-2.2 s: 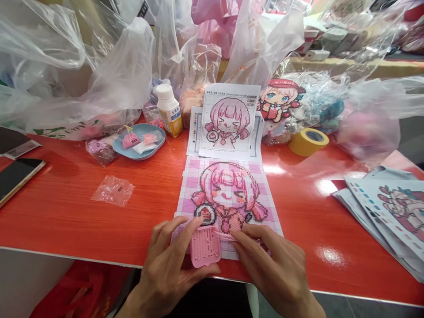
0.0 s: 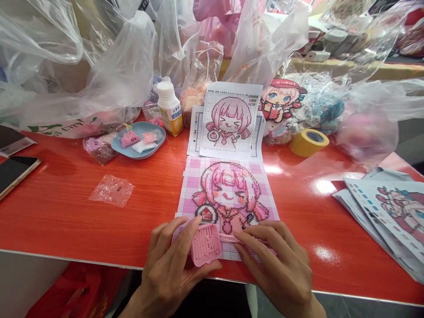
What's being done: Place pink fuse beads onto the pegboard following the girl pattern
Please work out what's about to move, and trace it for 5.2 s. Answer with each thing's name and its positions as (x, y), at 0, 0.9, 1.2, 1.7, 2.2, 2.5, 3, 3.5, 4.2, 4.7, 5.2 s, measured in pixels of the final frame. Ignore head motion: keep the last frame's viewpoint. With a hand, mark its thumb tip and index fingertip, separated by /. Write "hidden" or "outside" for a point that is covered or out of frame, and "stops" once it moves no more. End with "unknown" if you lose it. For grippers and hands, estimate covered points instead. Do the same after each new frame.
pink ridged bead tray: (206, 245) (206, 244) (205, 253) (207, 257) (207, 256) (207, 255) (206, 254) (206, 254) (206, 250) stops
pink tweezers: (233, 238) (237, 237) (240, 225) (239, 224) (239, 224) (239, 224) (239, 224) (239, 224) (232, 241) (232, 243) (240, 232)
left hand: (213, 256)/(200, 222) (214, 256)/(201, 220) (217, 263)/(203, 228) (216, 265)/(205, 234) (217, 268)/(204, 234) (218, 268)/(205, 233) (217, 266)/(206, 232) (218, 264)/(208, 229) (215, 261)/(203, 227) (214, 257)/(199, 224) (214, 259)/(201, 224)
right hand: (240, 239)/(236, 233) (245, 239)/(241, 233) (248, 230)/(245, 223) (246, 228)/(241, 221) (244, 227)/(240, 219) (244, 227)/(240, 219) (245, 228)/(240, 219) (245, 227)/(239, 219) (239, 242)/(235, 238) (238, 243)/(234, 238) (248, 234)/(242, 230)

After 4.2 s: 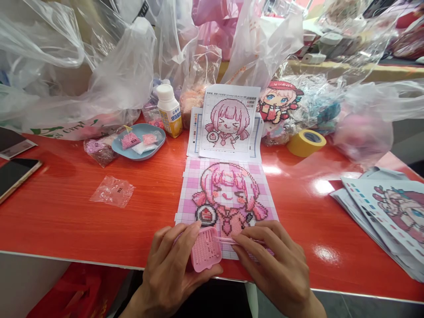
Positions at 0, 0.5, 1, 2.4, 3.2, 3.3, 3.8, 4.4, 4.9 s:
pink tweezers: (232, 240) (231, 243) (239, 231) (237, 222) (236, 222) (236, 222) (238, 232) (230, 242) (231, 242)
right hand: (239, 241)/(234, 237) (238, 242)/(233, 238) (247, 233)/(241, 229) (244, 225)/(237, 217) (244, 227)/(237, 217) (244, 227)/(237, 217) (245, 234)/(239, 227) (236, 243)/(232, 237) (238, 242)/(234, 238)

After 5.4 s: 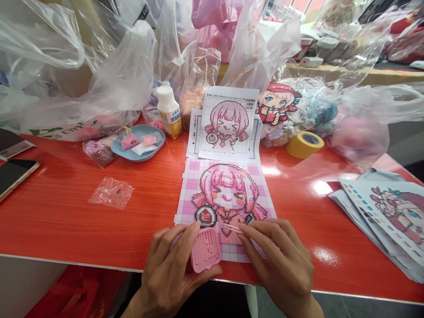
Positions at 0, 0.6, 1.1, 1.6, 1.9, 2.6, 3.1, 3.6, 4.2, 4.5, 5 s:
pink tweezers: (238, 230) (236, 224) (236, 224) (236, 224) (236, 224) (237, 230) (232, 244) (230, 243) (240, 230) (238, 228) (237, 227)
right hand: (247, 233)/(240, 226) (243, 228)/(238, 221) (242, 228)/(237, 220) (243, 229)/(237, 220) (243, 228)/(236, 220) (244, 232)/(238, 225) (238, 244)/(233, 239) (237, 244)/(232, 239) (247, 232)/(242, 225) (245, 231)/(239, 224) (243, 230)/(238, 224)

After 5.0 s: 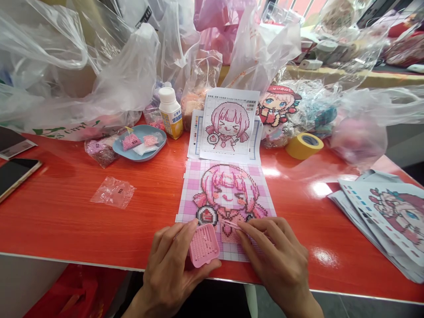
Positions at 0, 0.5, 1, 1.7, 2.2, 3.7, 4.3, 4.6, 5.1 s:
pink tweezers: (238, 227) (237, 226) (233, 243) (234, 242) (239, 227) (236, 238) (230, 245) (231, 245) (240, 226)
right hand: (244, 229)/(239, 224) (244, 229)/(238, 224) (240, 242)/(236, 238) (241, 242)/(237, 239) (245, 231)/(239, 223) (243, 238)/(239, 233) (238, 244)/(233, 239) (239, 243)/(234, 240) (247, 231)/(242, 223)

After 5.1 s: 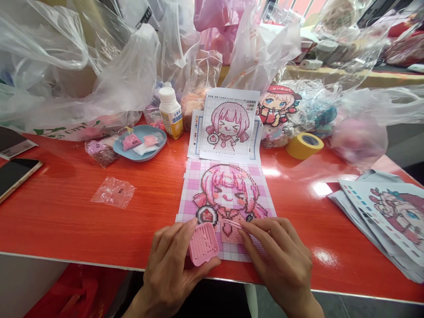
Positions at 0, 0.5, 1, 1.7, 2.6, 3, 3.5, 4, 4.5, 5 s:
pink tweezers: (240, 226) (239, 227) (239, 226) (235, 241) (231, 245) (233, 245) (238, 229) (230, 244) (232, 244) (239, 228)
right hand: (247, 230)/(242, 223) (245, 230)/(241, 222) (245, 229)/(239, 222) (242, 240)/(237, 236) (237, 244)/(232, 240) (240, 242)/(237, 241) (245, 230)/(240, 226) (239, 243)/(235, 240) (239, 243)/(234, 240) (247, 230)/(241, 224)

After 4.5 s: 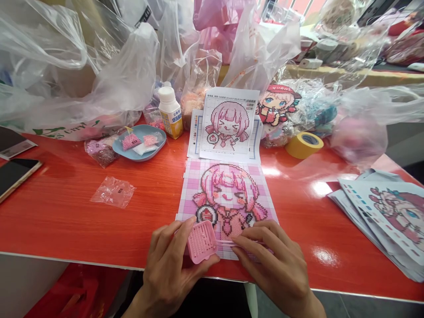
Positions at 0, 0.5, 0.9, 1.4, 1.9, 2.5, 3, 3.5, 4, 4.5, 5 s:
pink ridged bead tray: (202, 242) (202, 242) (202, 243) (205, 251) (208, 262) (209, 261) (209, 261) (209, 260) (210, 262) (212, 276) (212, 275)
pink tweezers: (231, 243) (239, 228) (237, 228) (237, 227) (237, 256) (231, 251) (231, 250) (231, 249) (237, 241) (235, 235) (234, 235)
left hand: (208, 247)/(195, 223) (209, 247)/(195, 223) (210, 248)/(194, 223) (214, 260)/(201, 231) (218, 275)/(206, 247) (219, 274)/(208, 243) (219, 272)/(208, 241) (219, 270)/(209, 239) (220, 275)/(210, 244) (223, 297)/(210, 262) (223, 297)/(208, 260)
right hand: (239, 242)/(234, 239) (246, 230)/(240, 224) (244, 230)/(238, 225) (244, 230)/(238, 224) (239, 251)/(240, 250) (235, 250)/(233, 246) (235, 249)/(233, 246) (235, 246)/(234, 245) (243, 239)/(241, 238) (240, 235)/(235, 232) (238, 236)/(235, 234)

